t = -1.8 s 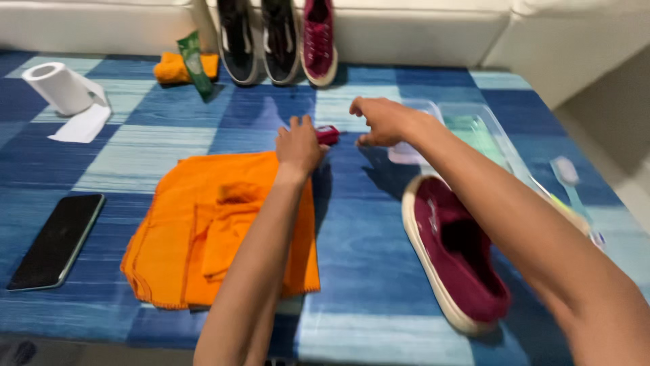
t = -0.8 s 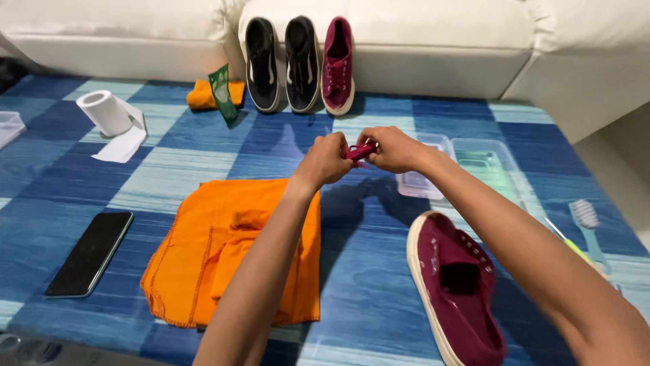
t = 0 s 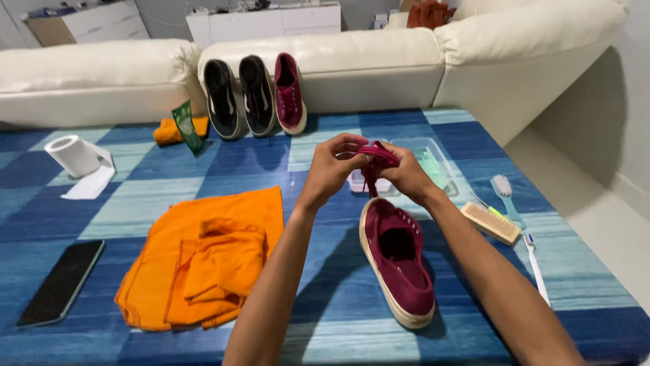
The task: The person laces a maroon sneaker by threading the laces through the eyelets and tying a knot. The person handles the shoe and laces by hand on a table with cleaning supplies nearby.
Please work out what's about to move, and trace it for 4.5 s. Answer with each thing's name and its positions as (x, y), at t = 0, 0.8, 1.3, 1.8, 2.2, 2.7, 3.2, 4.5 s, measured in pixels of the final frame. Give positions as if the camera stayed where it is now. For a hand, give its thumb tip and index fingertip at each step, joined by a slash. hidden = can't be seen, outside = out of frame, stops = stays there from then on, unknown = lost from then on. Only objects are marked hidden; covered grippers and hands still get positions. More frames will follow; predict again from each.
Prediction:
maroon shoelace: (376, 161) (357, 182) (356, 211) (390, 187) (386, 193) (386, 197) (377, 198) (406, 215)
left hand: (369, 159)/(370, 140) (345, 165)/(345, 170) (368, 177)/(368, 171) (364, 198)/(355, 178) (365, 194)/(366, 186) (374, 189)/(371, 179) (364, 174)/(366, 167) (385, 195)/(387, 170)
right hand: (366, 181)/(361, 153) (414, 170)/(406, 173) (359, 206)/(349, 175) (434, 142)/(432, 142) (413, 179)/(424, 188) (395, 171)/(391, 181) (383, 211)/(380, 210) (385, 202)/(380, 200)

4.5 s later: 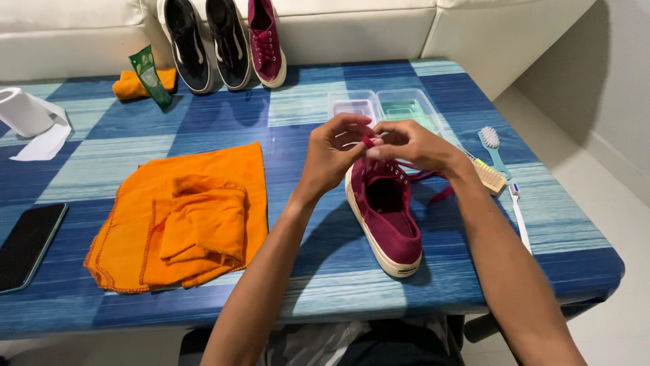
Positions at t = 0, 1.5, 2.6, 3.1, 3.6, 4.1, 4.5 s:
maroon shoelace: (391, 163) (408, 158) (436, 182) (435, 184) (435, 184) (435, 186) (436, 191)
left hand: (370, 142)/(372, 115) (330, 122)/(334, 131) (391, 190)/(384, 174) (392, 192)/(388, 165) (392, 188)/(389, 163) (381, 167)/(382, 164) (387, 164)/(379, 175)
right hand: (369, 148)/(364, 148) (404, 137)/(399, 143) (401, 162)/(402, 165) (404, 163)/(404, 169) (403, 166)/(399, 172) (396, 168)/(381, 153) (388, 157)/(380, 164)

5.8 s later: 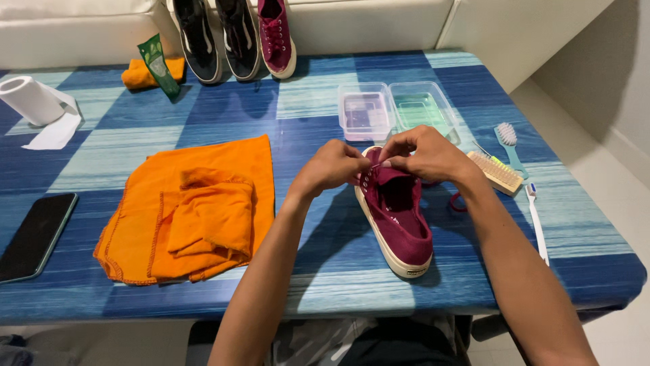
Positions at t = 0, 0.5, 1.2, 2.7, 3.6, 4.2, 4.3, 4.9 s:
maroon sneaker: (394, 211) (393, 213) (391, 212) (393, 211) (379, 206) stops
left hand: (371, 164)/(367, 172) (362, 165)/(368, 173) (343, 159)/(344, 157) (347, 160)/(333, 150) (355, 145)/(350, 143) (350, 163)/(355, 151) (357, 170)/(360, 164) (335, 159)/(325, 133)

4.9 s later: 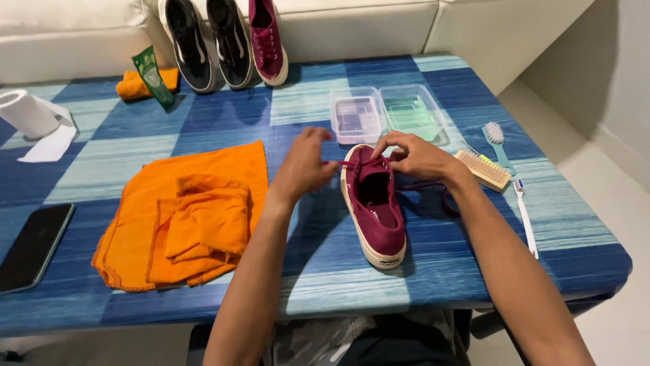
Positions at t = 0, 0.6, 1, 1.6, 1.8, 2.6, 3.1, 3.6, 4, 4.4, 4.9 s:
maroon shoelace: (374, 164) (364, 165) (403, 187) (398, 177) (401, 179) (411, 171) (412, 172) (403, 179) (397, 178) (395, 175) (374, 147)
left hand: (329, 162)/(319, 138) (319, 160)/(308, 161) (350, 170)/(347, 167) (335, 159)/(324, 145) (352, 170)/(353, 163) (355, 162)/(351, 164) (349, 157)/(347, 165) (336, 149)/(336, 164) (299, 155)/(293, 159) (296, 168)/(296, 166) (369, 157)/(358, 165)
right hand: (382, 170)/(371, 160) (383, 169)/(371, 158) (385, 166)/(372, 156) (387, 164)/(373, 155) (388, 165)/(373, 157) (389, 158)/(375, 150) (385, 154)/(385, 159) (394, 147)/(392, 155) (428, 176)/(422, 176) (424, 172)/(422, 175) (374, 137)/(366, 132)

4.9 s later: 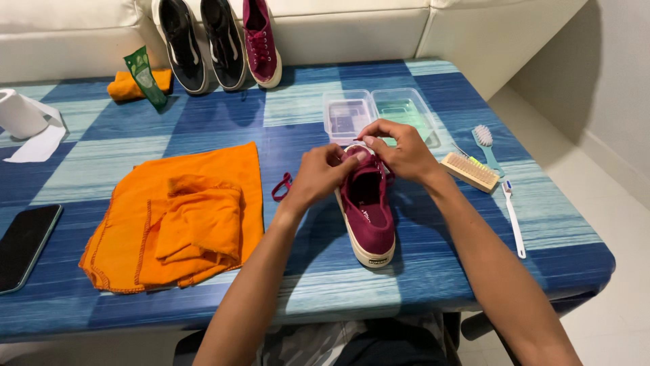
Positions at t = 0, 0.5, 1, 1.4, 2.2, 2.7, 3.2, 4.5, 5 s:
maroon shoelace: (366, 147) (350, 162) (348, 166) (345, 168) (344, 167) (314, 174) (339, 169) (325, 173) (327, 163)
left hand: (361, 157)/(349, 165) (348, 160)/(346, 173) (344, 161)/(345, 173) (343, 163)/(345, 173) (341, 170)/(343, 177) (287, 151)/(277, 147) (344, 165)/(343, 173) (310, 162)/(295, 167) (343, 169)/(349, 154)
right hand: (366, 138)/(358, 133) (358, 146)/(358, 153) (358, 162)/(356, 162) (355, 164)/(354, 166) (353, 166)/(351, 153) (362, 153)/(338, 161) (368, 165)/(357, 162) (363, 151)/(365, 156) (369, 159)/(367, 159)

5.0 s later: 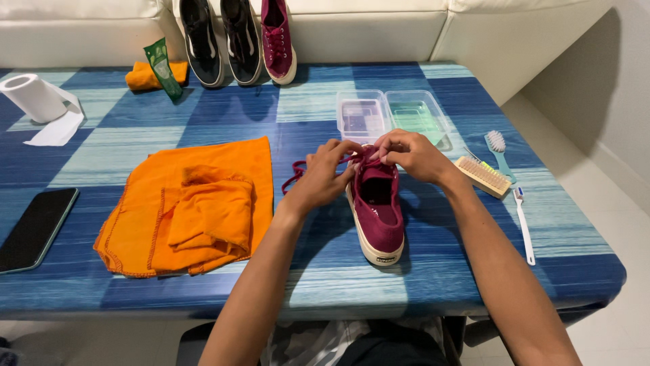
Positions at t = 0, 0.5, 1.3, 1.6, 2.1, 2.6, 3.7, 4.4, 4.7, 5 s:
maroon shoelace: (340, 163) (341, 166) (353, 169) (340, 184) (326, 190) (331, 183) (367, 134) (368, 125) (369, 122) (375, 136)
left hand: (356, 170)/(362, 155) (357, 170)/(355, 166) (351, 168)/(334, 182) (345, 166)/(346, 190) (349, 168)/(357, 166) (348, 166)/(351, 122) (364, 154)/(360, 162) (339, 137)/(339, 147) (320, 145)/(318, 159) (354, 151)/(342, 122)
right hand: (382, 161)/(380, 161) (374, 158)/(373, 155) (380, 150)/(375, 152) (365, 143)/(360, 153) (363, 157)/(356, 159) (356, 158)/(357, 159) (401, 94)/(395, 98) (388, 102)/(391, 100) (393, 101)/(396, 99) (378, 113)/(383, 110)

